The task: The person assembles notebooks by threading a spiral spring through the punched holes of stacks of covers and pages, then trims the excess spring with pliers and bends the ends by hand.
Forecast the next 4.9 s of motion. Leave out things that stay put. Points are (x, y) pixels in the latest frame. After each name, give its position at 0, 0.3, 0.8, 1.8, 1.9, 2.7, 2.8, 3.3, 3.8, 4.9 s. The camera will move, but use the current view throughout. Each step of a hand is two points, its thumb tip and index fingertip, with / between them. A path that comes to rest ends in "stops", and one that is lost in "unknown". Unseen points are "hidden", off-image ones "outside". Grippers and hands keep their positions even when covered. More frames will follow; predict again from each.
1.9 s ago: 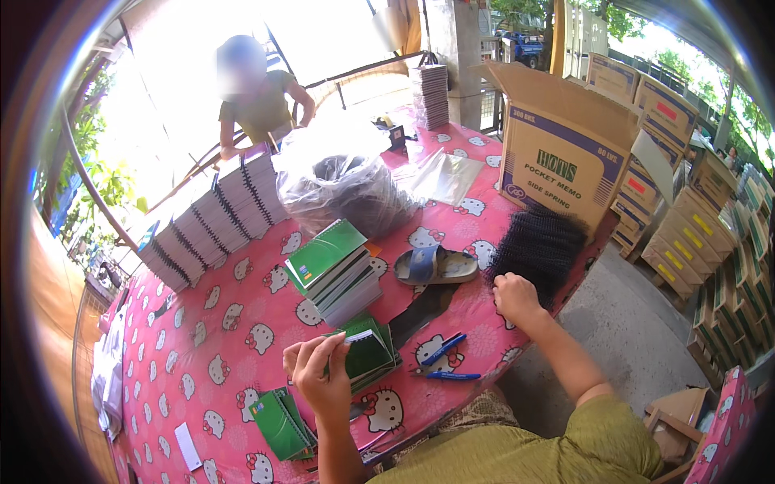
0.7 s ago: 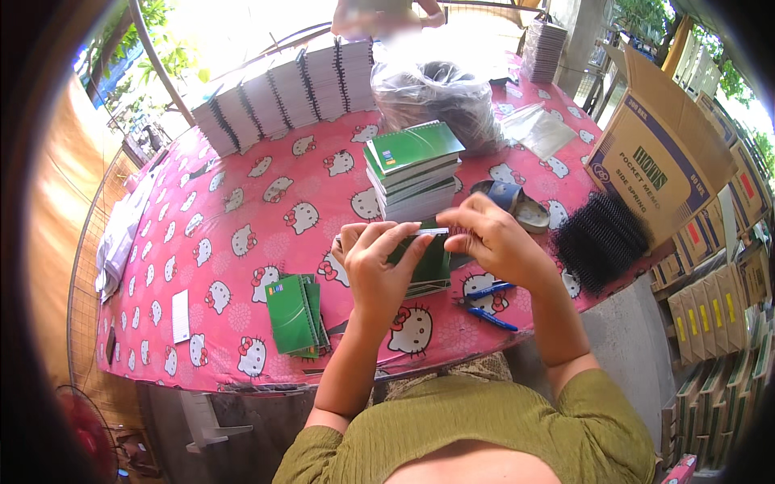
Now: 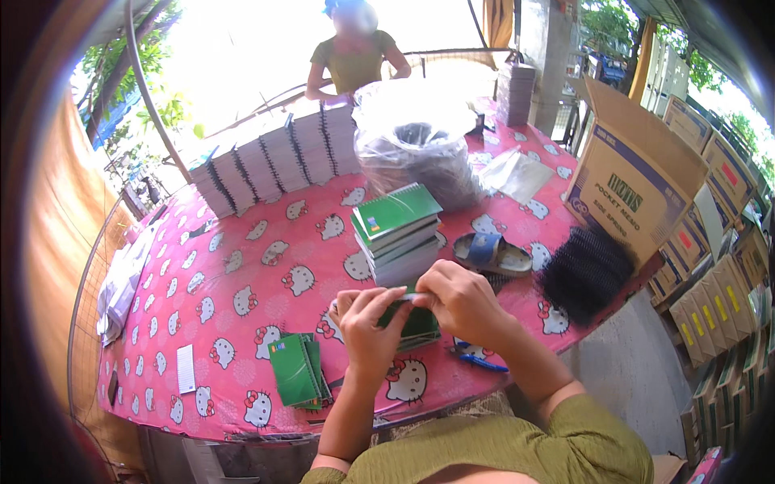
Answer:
green pocket notebook: (395, 311) (400, 311) (408, 306) (400, 311) (395, 315) (405, 312) (388, 317) (392, 313) (387, 306) (290, 340)
blue slide sandal: (492, 254) (490, 253) (513, 247) (426, 253) (444, 239) (473, 260) stops
blue-handled pliers: (475, 356) (475, 356) (475, 356) (475, 356) (475, 356) (475, 356) (475, 356) (475, 356) (473, 353) (449, 361)
black spiral spring: (430, 298) (463, 293) (485, 306) (410, 291) (416, 288) (417, 290) (385, 295) (391, 295) (403, 305) (262, 329)
left hand: (408, 309)/(400, 294) (405, 305)/(392, 290) (422, 307)/(401, 294) (378, 298)/(361, 277) (371, 301)/(358, 281) (372, 306)/(361, 286) (363, 313)/(354, 295) (367, 316)/(356, 302) (396, 336)/(382, 335) (247, 365)/(251, 376)
right hand: (417, 300)/(423, 291) (507, 272)/(511, 251) (487, 261)/(487, 243) (439, 260)/(432, 241) (430, 270)/(424, 248) (467, 256)/(475, 230) (406, 309)/(403, 271) (409, 311)/(409, 268) (470, 375)/(473, 343) (451, 375)/(452, 346)

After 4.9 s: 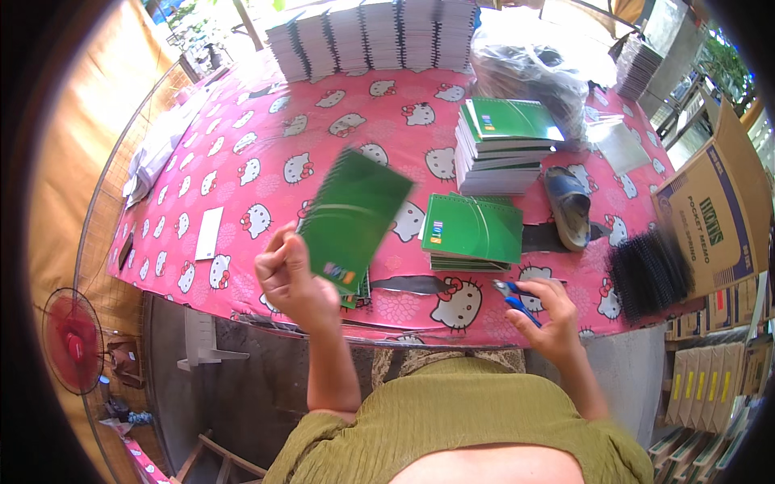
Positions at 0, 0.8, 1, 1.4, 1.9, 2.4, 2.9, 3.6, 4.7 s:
green pocket notebook: (352, 218) (337, 248) stops
green pocket notebook: (473, 227) (497, 232) (485, 216) (480, 219) (476, 213) (482, 219) (483, 218) (482, 220) (485, 225)
blue-handled pliers: (518, 300) (535, 303) stops
black spiral spring: hidden hidden hidden hidden hidden (571, 227) (561, 218) (546, 221) (530, 219)
left hand: (289, 237)/(290, 251) (414, 208)/(384, 176) (462, 231)/(456, 184) (508, 226)/(506, 218) (504, 216)/(502, 206) (513, 221)/(500, 209) (513, 219)/(502, 204) (510, 219)/(503, 203) (510, 223)/(510, 209)
right hand: (510, 315)/(523, 285) (525, 230)/(543, 219) (506, 231)/(525, 222) (529, 251)/(548, 229) (627, 264)/(624, 261) (553, 228)/(558, 208) (554, 224)/(547, 207) (542, 225)/(540, 205) (523, 227)/(534, 211)

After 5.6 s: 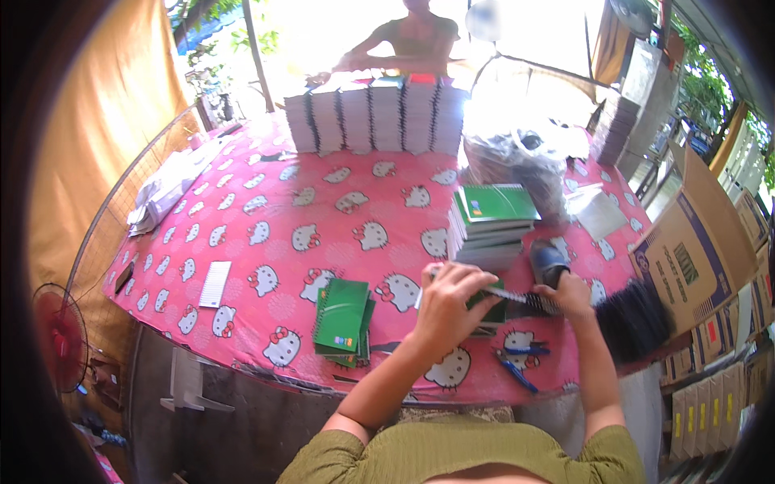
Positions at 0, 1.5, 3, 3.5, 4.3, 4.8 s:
green pocket notebook: (467, 300) (471, 295) (472, 298) (341, 292) (334, 311) (334, 311)
green pocket notebook: hidden hidden (444, 294) (444, 294) (473, 297) (472, 290)
blue slide sandal: (551, 269) (495, 245) (551, 278) stops
blue-handled pliers: (518, 363) (518, 363) (509, 346) (527, 351) (546, 350) (546, 350)
black spiral spring: (524, 299) (492, 280) (494, 300) (352, 282) hidden hidden
left hand: (493, 300)/(492, 280) (457, 276)/(448, 250) (474, 329)/(479, 324) (303, 268)/(293, 246) (375, 286)/(353, 247) (446, 307)/(441, 261)
right hand: (546, 283)/(565, 281) (519, 265)/(513, 240) (508, 359)/(499, 353) (512, 367)/(528, 343) (492, 297)/(503, 285) (484, 304)/(501, 293)

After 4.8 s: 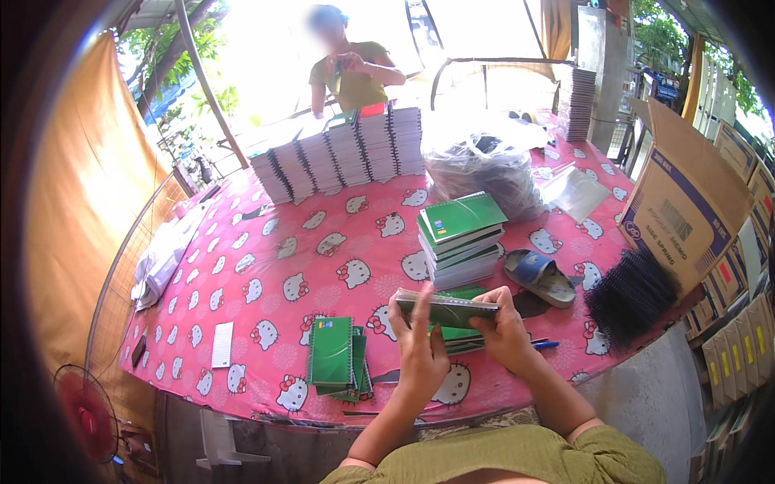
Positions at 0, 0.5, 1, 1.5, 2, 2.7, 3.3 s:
black spiral spring: hidden hidden hidden (564, 293) (504, 301) (505, 303) (492, 307)
left hand: (432, 329)/(412, 288) (453, 315)/(447, 283) (477, 307)/(473, 303) (471, 302)/(467, 296) (470, 307)/(466, 300) stops
right hand: (471, 318)/(484, 304) (469, 316)/(480, 301) (590, 312)/(602, 299) (554, 290)/(555, 279) (491, 299)/(494, 293) (495, 301)/(497, 299) (491, 311)/(498, 297)

